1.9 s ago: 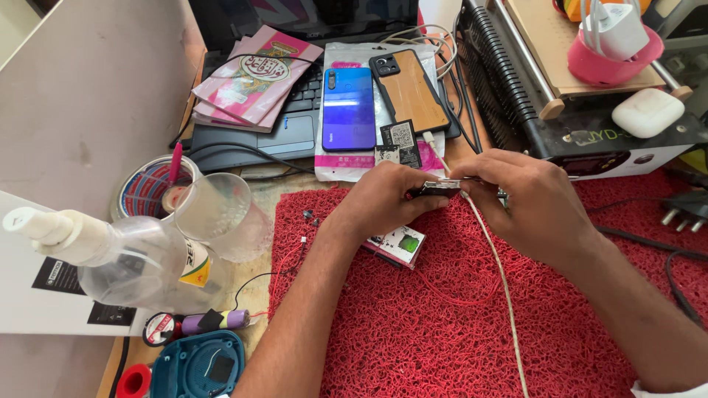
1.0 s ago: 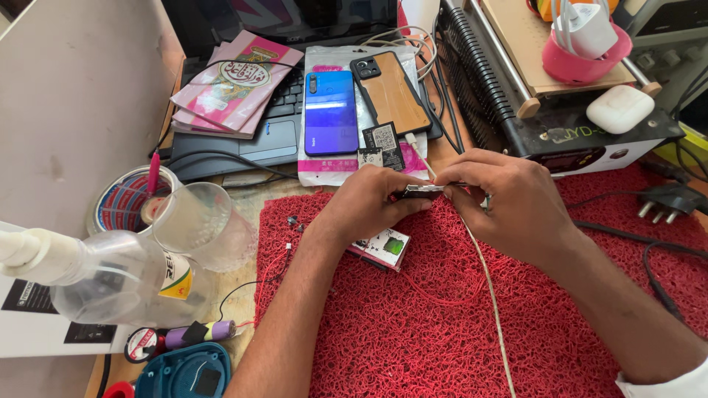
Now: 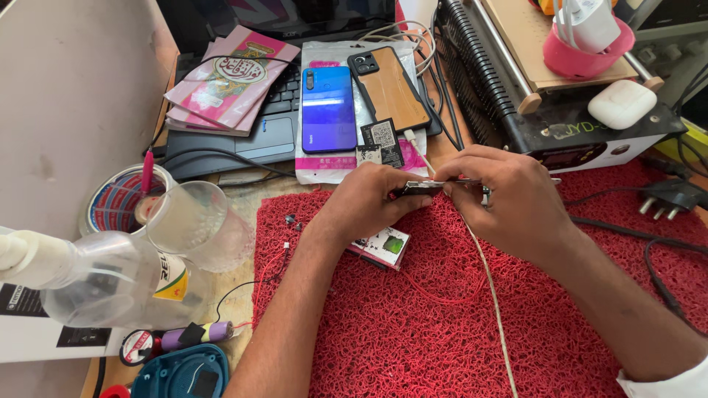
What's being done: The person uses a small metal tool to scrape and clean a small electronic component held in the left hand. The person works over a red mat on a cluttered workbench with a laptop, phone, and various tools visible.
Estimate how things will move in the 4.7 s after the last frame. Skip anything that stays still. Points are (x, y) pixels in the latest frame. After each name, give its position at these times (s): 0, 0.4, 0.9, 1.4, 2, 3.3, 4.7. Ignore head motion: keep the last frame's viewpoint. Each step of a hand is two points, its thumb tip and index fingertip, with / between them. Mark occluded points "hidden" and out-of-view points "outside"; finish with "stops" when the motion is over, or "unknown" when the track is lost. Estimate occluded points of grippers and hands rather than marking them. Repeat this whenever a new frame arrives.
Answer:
metal tweezers: (460, 182) (456, 183) (454, 184) (445, 183) (463, 182) (438, 186) (463, 185)

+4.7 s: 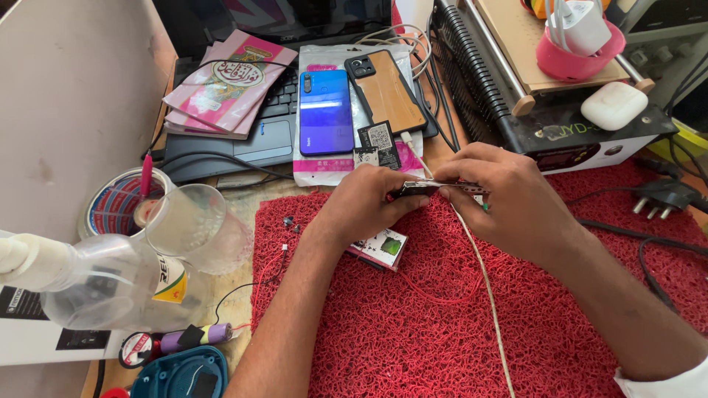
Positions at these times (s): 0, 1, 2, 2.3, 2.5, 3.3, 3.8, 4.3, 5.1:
metal tweezers: (460, 186) (454, 195) (450, 195) (435, 190) (448, 196) (430, 187) (432, 187) (451, 199) (423, 191)
right hand: (446, 191)/(439, 174) (440, 199)/(437, 182) (439, 200)/(439, 184) (438, 196)/(432, 181) (438, 202)/(437, 186) (440, 195)/(436, 187) (440, 194)/(438, 182) (433, 207)/(437, 188) (432, 194)/(425, 191)

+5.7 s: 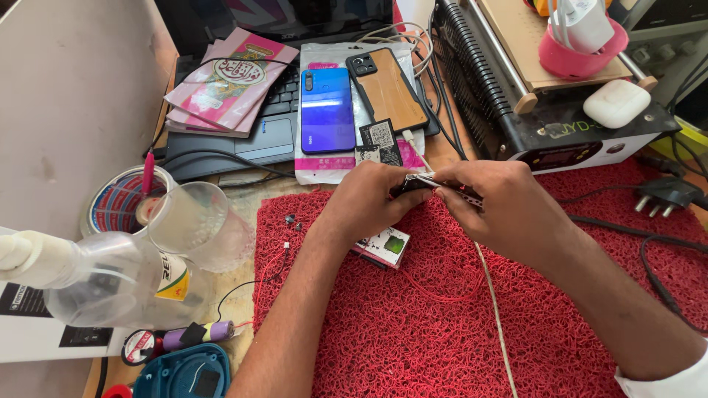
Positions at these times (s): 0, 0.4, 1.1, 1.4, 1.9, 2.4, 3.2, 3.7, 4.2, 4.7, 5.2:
small black phone battery: (414, 184) (413, 184) (414, 183) (415, 183) (416, 183) (415, 184) (425, 233) (423, 254) (349, 277) (425, 299) (378, 312)
metal tweezers: (454, 190) (453, 191) (438, 188) (433, 184) (458, 183) (454, 188) (452, 238) (445, 258) (447, 281) (450, 312) (453, 357)
opened small phone with white battery: (382, 245) (382, 245) (382, 245) (382, 245) (382, 245) (382, 245) (382, 245) (382, 245) (390, 328) (486, 254) (442, 265)
left hand: (419, 200)/(426, 185) (420, 200)/(426, 185) (423, 200)/(425, 188) (425, 200)/(421, 190) (424, 199)/(429, 184) (422, 201)/(426, 184) (436, 246)/(427, 237) (433, 263)/(424, 261) (364, 276)/(361, 286) (433, 306)/(424, 281) (393, 320)/(399, 297)
right hand: (442, 195)/(438, 178) (440, 194)/(439, 179) (439, 197)/(437, 185) (442, 195)/(441, 187) (440, 186)/(442, 175) (441, 189)/(447, 174) (445, 241)/(446, 235) (442, 268)/(440, 259) (388, 345)/(400, 306) (504, 261)/(529, 217) (438, 364)/(432, 332)

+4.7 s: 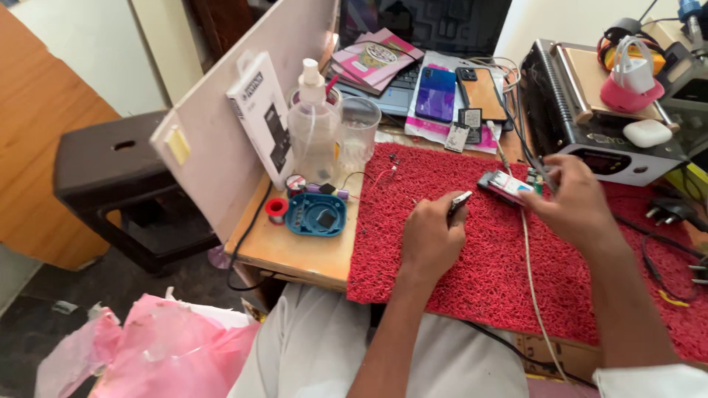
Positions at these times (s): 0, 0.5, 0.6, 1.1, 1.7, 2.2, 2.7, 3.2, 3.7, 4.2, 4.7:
small black phone battery: (458, 203) (424, 201) (425, 204) (428, 213) (430, 213) (439, 209) (448, 206) stops
metal tweezers: (477, 210) (482, 223) (476, 222) (466, 218) (460, 217) (456, 215) (452, 219) (454, 219) (457, 218) (460, 222) (463, 215)
opened small phone with white battery: (507, 187) (481, 167) stops
left hand: (464, 206)/(459, 192) (435, 206)/(441, 193) (434, 211)/(441, 196) (433, 220)/(446, 208) (435, 217)/(444, 214) (441, 218)/(447, 203) (452, 223)/(453, 196) (447, 222)/(453, 195) (444, 222)/(453, 196) (453, 227)/(453, 197) (445, 221)/(453, 195)
right hand: (520, 193)/(544, 163) (470, 225)/(468, 208) (462, 223)/(461, 204) (452, 223)/(447, 210) (446, 219)/(442, 205) (465, 227)/(460, 212) (459, 232)/(455, 219) (461, 230)/(460, 222) (466, 223)/(462, 213) (458, 233)/(461, 225) (469, 227)/(464, 216)

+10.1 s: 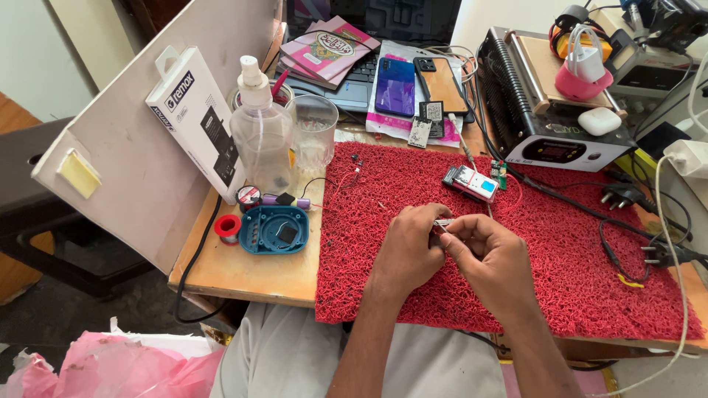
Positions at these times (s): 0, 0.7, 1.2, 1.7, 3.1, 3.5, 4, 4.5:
small black phone battery: (442, 223) (438, 225) (436, 225) (438, 225) (441, 224) (442, 223) (433, 223) (438, 239)
metal tweezers: (442, 228) (442, 230) (441, 229) (445, 230) (500, 224) (469, 217) (482, 233) (495, 253)
right hand: (447, 239)/(446, 232) (444, 243)/(443, 229) (445, 236)/(442, 225) (444, 240)/(442, 229) (506, 208)/(496, 204) (472, 227)/(468, 208) (468, 240)/(470, 247) (466, 247)/(467, 249)

